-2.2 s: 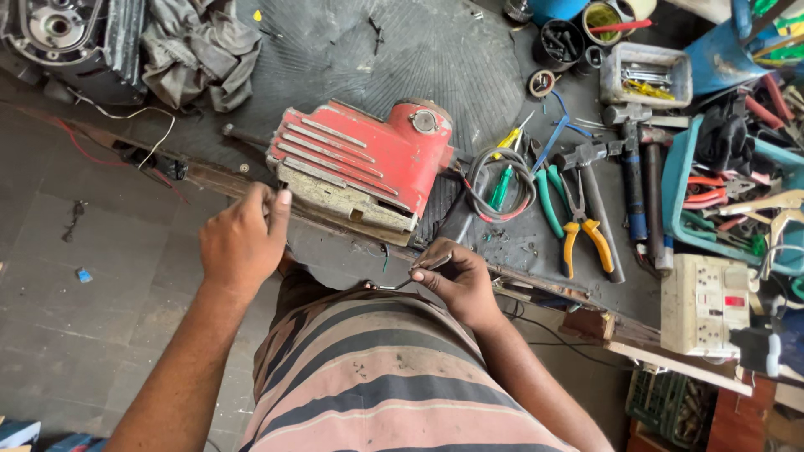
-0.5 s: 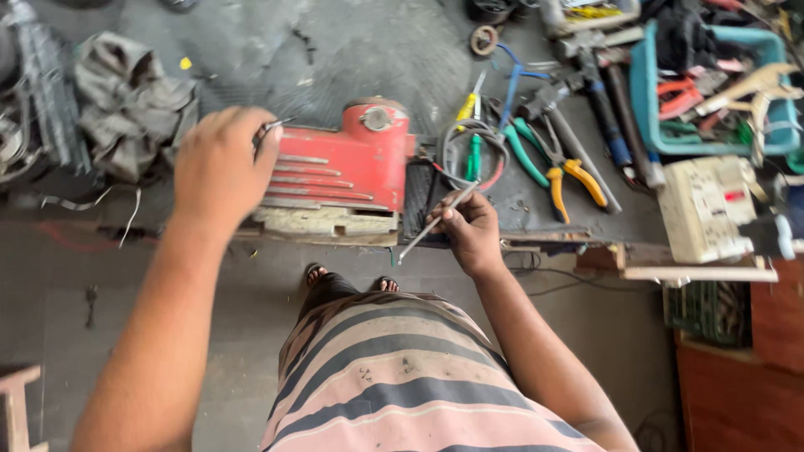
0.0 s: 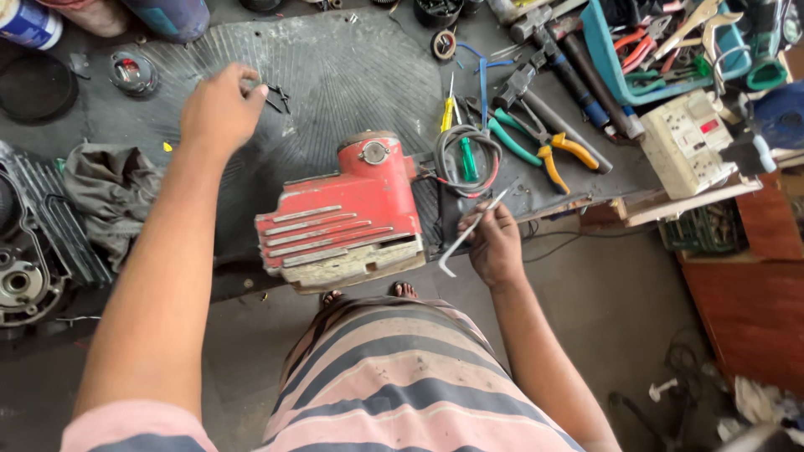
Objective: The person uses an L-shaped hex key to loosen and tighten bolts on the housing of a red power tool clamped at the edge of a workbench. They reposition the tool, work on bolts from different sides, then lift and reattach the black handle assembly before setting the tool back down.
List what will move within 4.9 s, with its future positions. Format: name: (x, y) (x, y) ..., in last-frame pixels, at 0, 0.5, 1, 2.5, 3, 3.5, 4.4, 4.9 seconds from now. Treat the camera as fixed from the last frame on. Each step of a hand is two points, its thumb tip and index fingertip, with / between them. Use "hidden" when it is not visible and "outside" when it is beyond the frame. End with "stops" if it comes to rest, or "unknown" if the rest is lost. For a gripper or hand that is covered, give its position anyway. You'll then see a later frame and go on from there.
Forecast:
red power tool with black handle: (345, 220) (326, 217) (313, 211) (319, 218) stops
L-shaped steel hex key: (470, 230) (459, 247) (449, 248) (405, 271) (409, 269) (436, 274) (467, 282) (466, 281)
left hand: (271, 86)/(257, 73) (248, 234)/(248, 221) (364, 291)/(374, 267) (431, 318)/(429, 308) (412, 297)/(412, 282) (418, 280)/(421, 272) (453, 284)/(452, 283) (453, 275)/(453, 274)
right hand: (486, 205)/(480, 204) (483, 230)/(475, 230) (452, 264)/(450, 268) (420, 274)/(423, 269) (422, 276)/(433, 270) (452, 279)/(459, 251) (484, 324)/(489, 260) (475, 289)/(475, 277)

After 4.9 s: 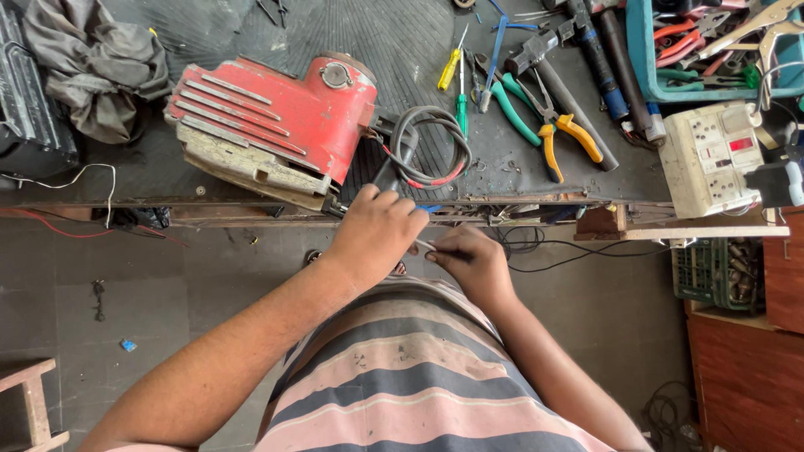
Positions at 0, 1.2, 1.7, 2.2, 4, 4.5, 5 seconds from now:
L-shaped steel hex key: (425, 245) (435, 236) (430, 234) (429, 246) (449, 211) (408, 229) (409, 239)
left hand: (410, 233)/(410, 231) (412, 230)/(412, 230) (410, 237)/(408, 234) (410, 230)/(409, 229) (363, 163)/(359, 158) outside (333, 248)/(341, 233)
right hand: (433, 257)/(437, 245) (456, 249)/(463, 199) (444, 249)/(442, 235) (444, 237)/(432, 244) (481, 230)/(478, 236) (446, 244)/(446, 247) (436, 249)/(432, 255)

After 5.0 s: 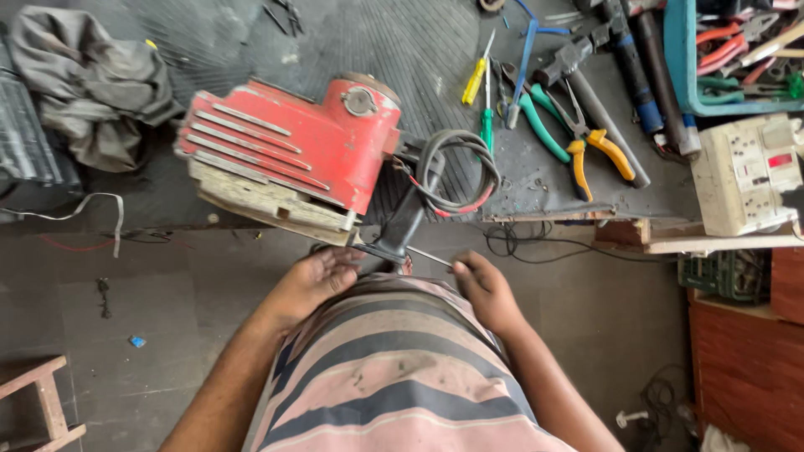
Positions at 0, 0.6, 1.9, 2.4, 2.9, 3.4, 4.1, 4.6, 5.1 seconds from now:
red power tool with black handle: (291, 157) (291, 157) (278, 160) (276, 158) (281, 168) (285, 165) (295, 165) (284, 150) (311, 136)
L-shaped steel hex key: (427, 256) (414, 271) (415, 272) (419, 271) (434, 269) (427, 271) (431, 268) (520, 285) (520, 257)
left hand: (353, 273)/(359, 254) (358, 274)/(356, 256) (410, 271)/(415, 259) (388, 240)/(401, 243) (403, 242)/(414, 245) (394, 248)/(389, 235) (381, 291)/(364, 281) (375, 246)/(402, 218) (385, 206)/(422, 144)
right hand: (456, 267)/(451, 272) (430, 277)/(427, 281) (431, 292)/(421, 304) (434, 298)/(450, 298) (446, 298)/(455, 288) (435, 298)/(450, 294) (461, 292)/(442, 278) (516, 278)/(504, 262) (523, 269)/(525, 235)

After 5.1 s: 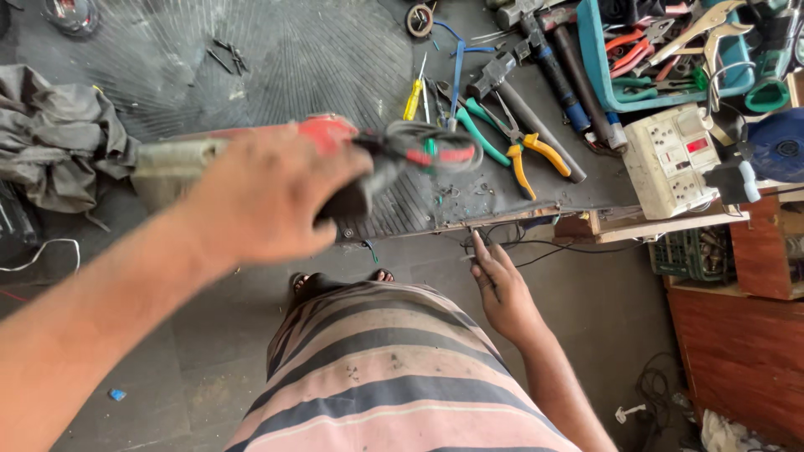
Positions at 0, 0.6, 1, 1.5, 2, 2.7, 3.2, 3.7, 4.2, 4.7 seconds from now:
red power tool with black handle: (258, 163) (250, 119) (232, 117) (214, 113) (205, 110) (210, 109) (204, 109) (198, 108) stops
L-shaped steel hex key: (472, 257) (348, 138) (330, 124) (349, 228) (377, 201) (357, 204) (357, 210) (353, 206) (348, 212) (341, 150)
left hand: (326, 220)/(352, 159) (302, 123)/(301, 37) (306, 125)/(292, 36) (303, 119)/(281, 32) (307, 111)/(286, 23) (318, 107)/(306, 27) (314, 111)/(297, 37) (311, 107)/(296, 32) (316, 115)/(295, 34) (302, 119)/(290, 32)
right hand: (477, 269)/(474, 236) (357, 144)/(359, 135) (339, 125)/(348, 127) (336, 116)/(348, 118) (354, 107)/(362, 123) (348, 130)/(359, 124) (344, 125)/(355, 125) (343, 124)/(349, 123) (329, 118)/(337, 118) (334, 167)/(381, 95)

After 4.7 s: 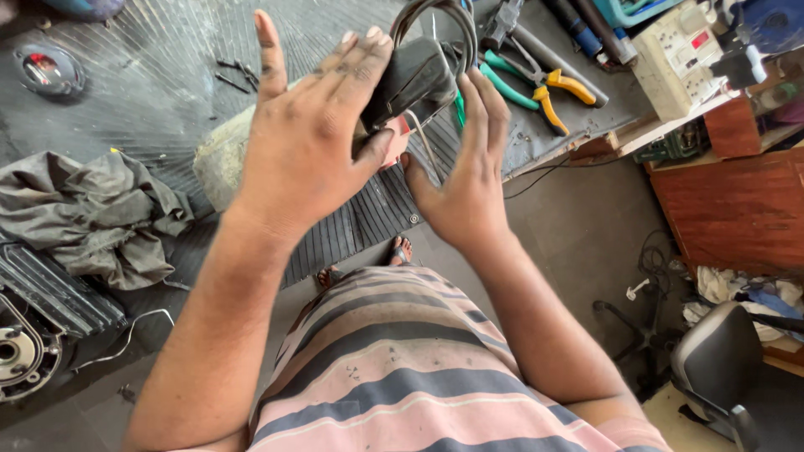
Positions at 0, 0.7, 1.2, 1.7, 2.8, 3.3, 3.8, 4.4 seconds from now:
red power tool with black handle: (301, 144) (314, 110) (300, 106) (320, 133) (316, 139) stops
L-shaped steel hex key: (423, 142) (409, 100) (396, 91) (405, 145) (441, 181) (449, 158) (450, 149) (479, 130)
left hand: (390, 124)/(377, 39) (379, 125)/outside (357, 116)/outside (371, 170)/(350, 137) (476, 207)/(476, 171) (404, 167)/(401, 150) (387, 157)/(390, 147) (433, 136)/(450, 138)
right hand: (412, 159)/(464, 77) (394, 106)/(441, 28) (391, 79)/(430, 25) (426, 154)/(431, 92) (503, 198)/(498, 173) (515, 167)/(524, 163) (508, 160)/(515, 156) (552, 115)/(534, 125)

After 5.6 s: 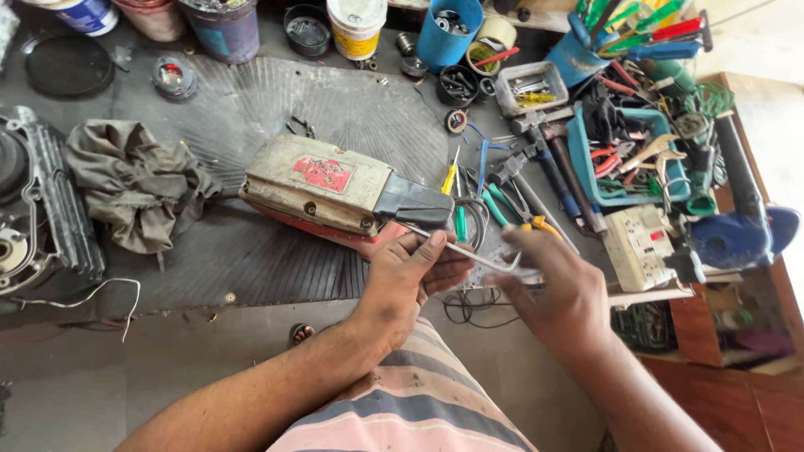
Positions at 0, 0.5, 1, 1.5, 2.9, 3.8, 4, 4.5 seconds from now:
L-shaped steel hex key: (467, 252) (455, 247) (455, 257) (483, 257) (460, 245) (463, 240) (449, 235) (457, 247)
left hand: (435, 235)/(451, 239) (455, 238)/(465, 249) (440, 254)/(455, 241) (443, 261)/(459, 227) (455, 246)/(462, 217) (455, 238)/(460, 224) (463, 236)/(459, 238) (455, 240)/(453, 227)
right hand: (508, 275)/(512, 236) (508, 273)/(500, 256) (466, 282)/(478, 269) (448, 267)/(475, 262) (464, 268)/(483, 256) (473, 267)/(481, 254) (470, 274)/(486, 256) (473, 280)/(478, 263)

